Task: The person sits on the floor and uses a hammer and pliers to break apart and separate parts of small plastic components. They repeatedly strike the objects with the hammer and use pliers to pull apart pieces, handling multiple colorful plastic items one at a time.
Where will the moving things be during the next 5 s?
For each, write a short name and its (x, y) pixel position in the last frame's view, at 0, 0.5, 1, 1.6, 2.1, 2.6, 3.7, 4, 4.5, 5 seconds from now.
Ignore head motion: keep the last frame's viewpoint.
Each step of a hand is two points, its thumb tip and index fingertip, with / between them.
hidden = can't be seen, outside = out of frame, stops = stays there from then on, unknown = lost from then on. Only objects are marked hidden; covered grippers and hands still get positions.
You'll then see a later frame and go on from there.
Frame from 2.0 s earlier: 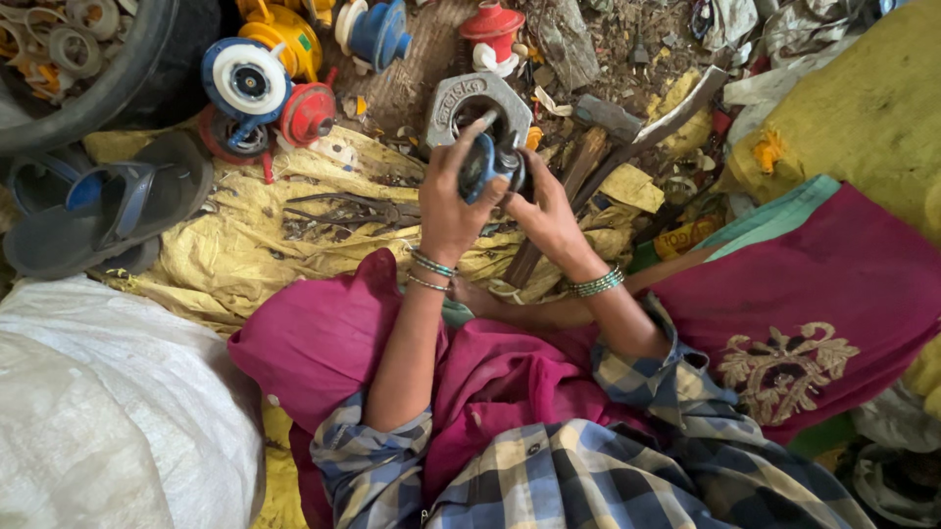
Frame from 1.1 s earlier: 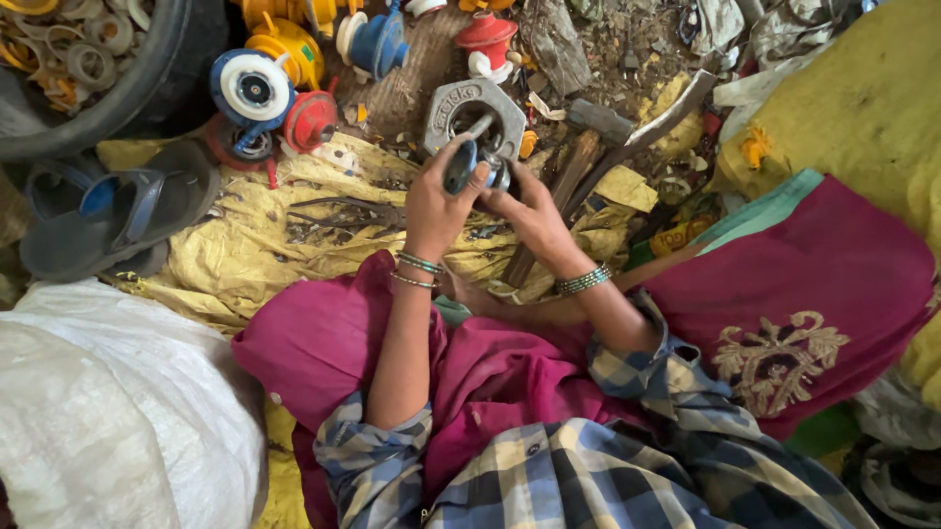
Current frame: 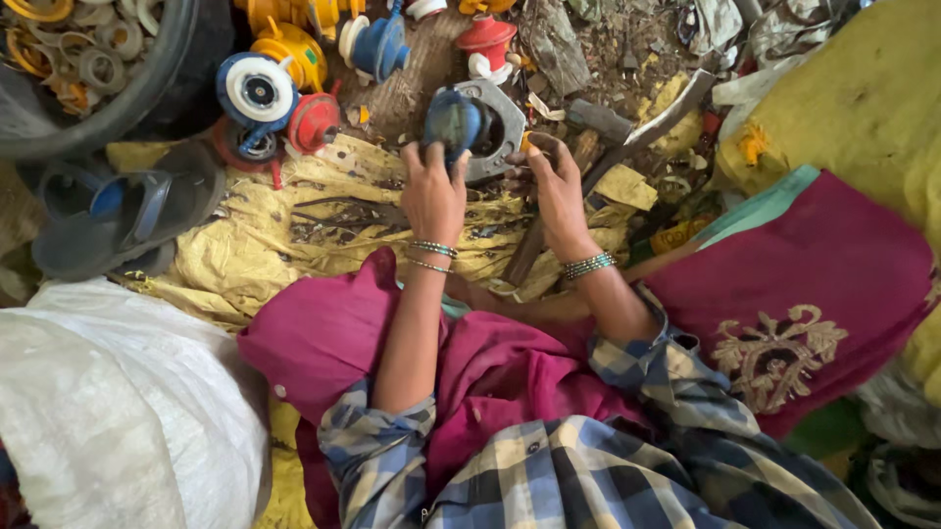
blue gas regulator with black base: (454, 123) (468, 134) (489, 131) (481, 126) stops
metal pliers: (350, 213) (350, 213) (350, 213) (350, 213) (396, 215) (415, 224) (498, 214) (494, 209) (490, 219) (488, 219)
left hand: (464, 159)/(440, 159) (461, 138)/(449, 148) (491, 162)/(470, 165) (345, 183)/(338, 173) (361, 174)/(361, 179) (373, 194)/(361, 192) (428, 232)/(447, 226) (430, 233)/(439, 224) (406, 211)/(406, 207) (407, 205)/(411, 203)
right hand: (535, 150)/(528, 138) (528, 154)/(526, 141) (518, 163)/(521, 132) (509, 154)/(510, 135) (512, 145)/(511, 131) (467, 175)/(459, 178) (479, 195)/(465, 219) (478, 197)/(465, 220) (464, 195)/(443, 219) (458, 192)/(429, 215)

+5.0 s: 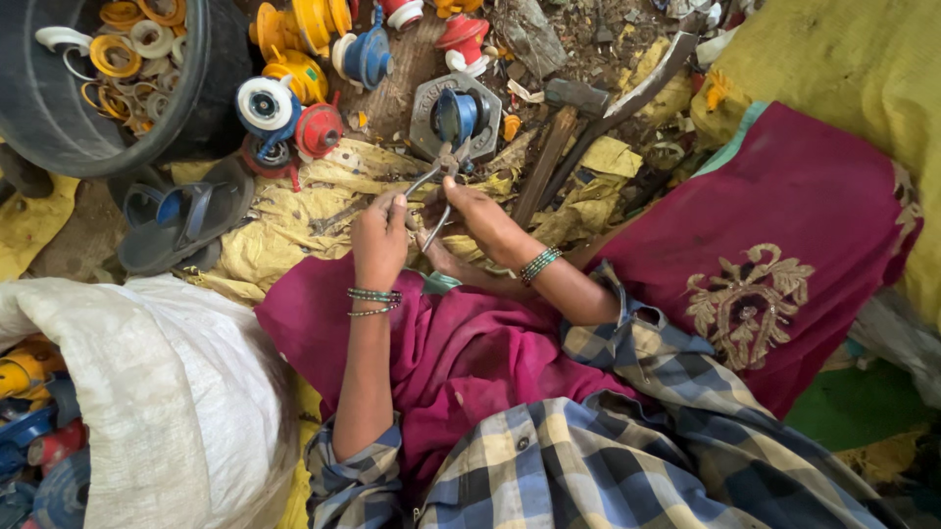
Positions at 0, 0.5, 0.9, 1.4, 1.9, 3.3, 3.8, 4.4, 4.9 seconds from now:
blue gas regulator with black base: (457, 115) (457, 115) (457, 115) (459, 101) (455, 116) (463, 102) stops
metal pliers: (438, 184) (438, 181) (438, 171) (428, 153) (439, 167) (441, 146) stops
hammer with wooden handle: (550, 153) (550, 153) (550, 153) (550, 150) (546, 152) (520, 129) (799, 19) (613, 107) (697, 69)
left hand: (402, 195)/(408, 195) (467, 246)/(395, 186) (408, 194)/(399, 194) (401, 149)/(396, 152) (424, 176)/(409, 171) (447, 143)/(448, 149) (458, 151)/(459, 161) (458, 137)/(456, 148) (455, 155)/(453, 167)
right hand: (449, 181)/(427, 205) (448, 182)/(425, 198) (440, 186)/(419, 201) (536, 148)/(552, 137) (504, 189)/(559, 154) (529, 174)/(547, 131) (779, 21)/outside (625, 145)/(625, 140) (635, 105)/(635, 97)

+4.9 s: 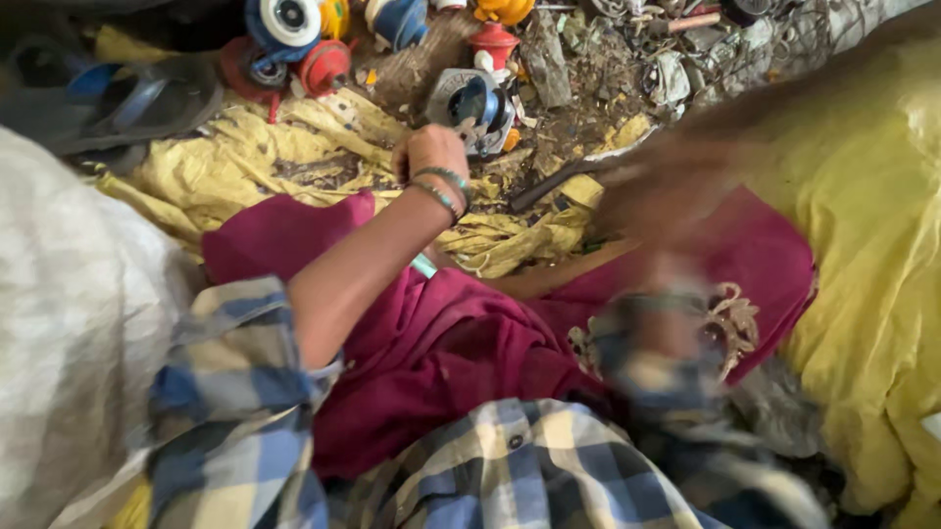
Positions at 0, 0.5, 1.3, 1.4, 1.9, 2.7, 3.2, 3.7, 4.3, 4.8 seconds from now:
hammer with wooden handle: (720, 147) (852, 171) (681, 121) (821, 147) (603, 115) (801, 134) (880, 153) (562, 157) (619, 142) (677, 126)
left hand: (436, 153)/(430, 164) (435, 143)/(429, 151) (428, 152)/(421, 161) (434, 166)/(428, 177) (444, 170)/(437, 178) (445, 161)/(441, 169) (443, 146)/(435, 153) (441, 133)/(434, 144) (446, 158)/(441, 169) (448, 141)/(443, 149)
right hand: (652, 160)/(645, 154) (848, 172)/(815, 156) (672, 173)/(654, 165) (816, 159)/(775, 144) (610, 173)/(596, 166) (686, 208)/(670, 185) (879, 191)/(828, 167) (566, 171)/(560, 189) (933, 239)/(880, 203) (678, 172)/(647, 186)

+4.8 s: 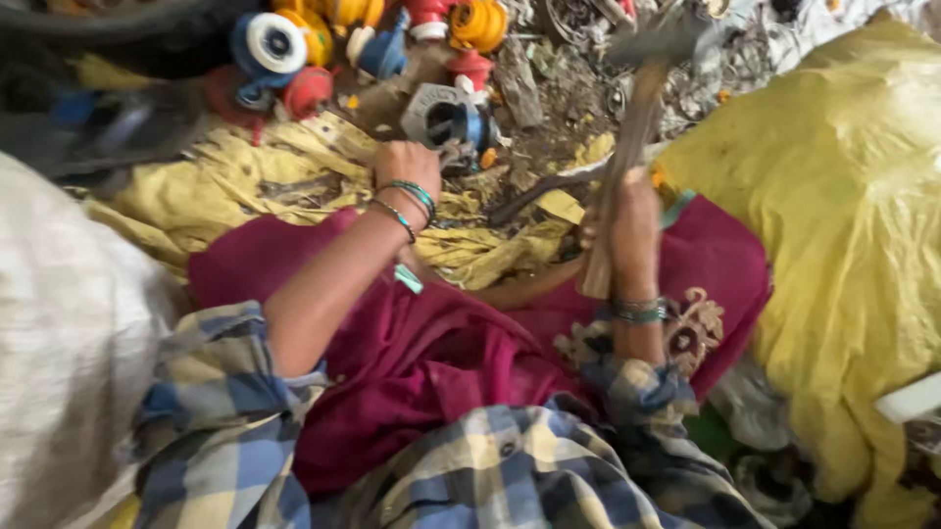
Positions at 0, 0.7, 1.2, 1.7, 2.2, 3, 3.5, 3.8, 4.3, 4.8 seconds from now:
blue gas regulator with black base: (457, 126) (466, 137) (456, 122) (462, 122) (438, 112) (452, 130) (443, 132) (450, 115) stops
metal pliers: (445, 153) (439, 183) (434, 170) (438, 167) (420, 158) (435, 176) (421, 183) (419, 145) (429, 141) (429, 140)
hammer with wooden handle: (635, 140) (578, 137) (501, 203) (861, 142) (539, 157) (538, 153) (655, 105) (763, 94) (757, 86) (796, 103)
left hand: (425, 159)/(421, 166) (408, 203)/(402, 204) (406, 191)/(397, 192) (407, 187)/(398, 190) (396, 181)/(387, 181) (394, 207)/(388, 208) (393, 219)/(376, 204) (414, 178)/(396, 178) (407, 165)/(400, 166) (402, 169)/(397, 171)
right hand: (639, 182)/(613, 195) (549, 195)/(549, 199) (493, 209)/(500, 216) (827, 175)/(800, 162) (517, 168)/(517, 170) (544, 174)/(549, 176) (633, 152)/(622, 143) (719, 151)/(701, 120) (685, 114)/(689, 87) (794, 112)/(745, 102)

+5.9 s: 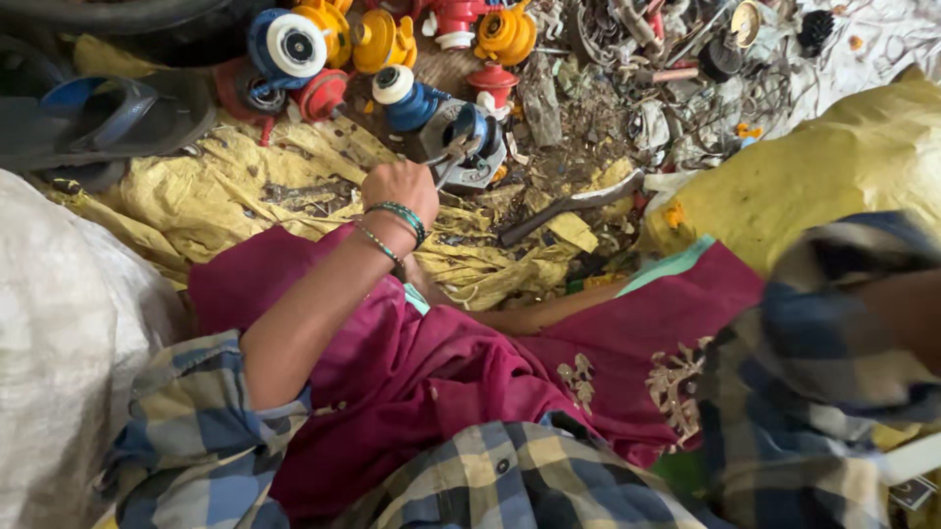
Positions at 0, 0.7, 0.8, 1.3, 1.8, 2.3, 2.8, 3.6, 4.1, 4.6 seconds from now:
blue gas regulator with black base: (473, 131) (473, 123) (474, 125) (449, 107) (480, 126) (473, 165) (476, 166) (477, 164) (506, 151) (493, 156)
metal pliers: (447, 159) (455, 157) (452, 157) (400, 149) (423, 180) (416, 184) (416, 182) (434, 200) (465, 196) (459, 197)
hammer with wooden handle: hidden (890, 241) (809, 226) (615, 189) (670, 148) (538, 225) (521, 244) stops
left hand: (419, 182)/(415, 189) (426, 170)/(421, 177) (423, 175)/(417, 183) (373, 158)/(369, 165) (405, 197)/(386, 195) (377, 222)/(354, 198) (385, 222)/(356, 196) (398, 219)/(391, 203) (421, 229)/(417, 214) (421, 230)/(409, 212)
right hand: (899, 292)/(859, 253) (904, 253)/(855, 207) (923, 303)/(882, 251) (600, 195)/(576, 209) (639, 185)/(636, 174) (540, 210)/(521, 221) (492, 176)/(487, 172) (471, 189)/(508, 148) (510, 176)/(529, 144) (495, 182)/(520, 142)

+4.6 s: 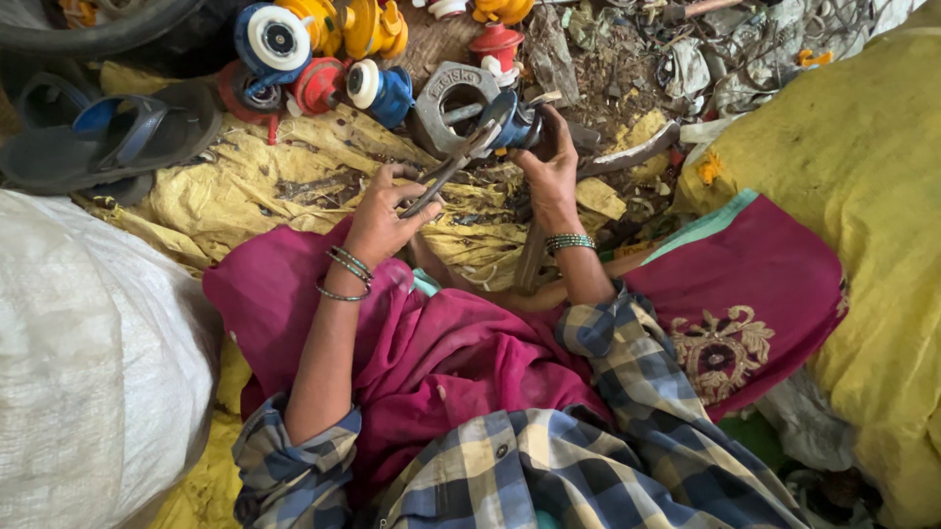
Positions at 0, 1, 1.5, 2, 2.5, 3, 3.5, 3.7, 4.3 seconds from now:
blue gas regulator with black base: (513, 123) (521, 126) (492, 146) (467, 167) (454, 191) (461, 193) (469, 197) (468, 197) (470, 174)
metal pliers: (448, 168) (446, 174) (406, 154) (373, 124) stops
left hand: (439, 210)/(426, 192) (431, 211)/(431, 198) (410, 205)/(383, 164) (445, 142)/(438, 166) (429, 145)/(421, 174) (445, 152)/(442, 168) (454, 154)/(447, 170) (454, 156)/(441, 175) (454, 153)/(453, 167)
right hand: (514, 151)/(538, 104) (518, 150)/(544, 98) (507, 157)/(527, 120) (505, 159)/(502, 147) (491, 185)/(495, 165) (500, 168)/(508, 184) (497, 169)/(504, 193) (496, 170)/(497, 195) (491, 170)/(476, 170)

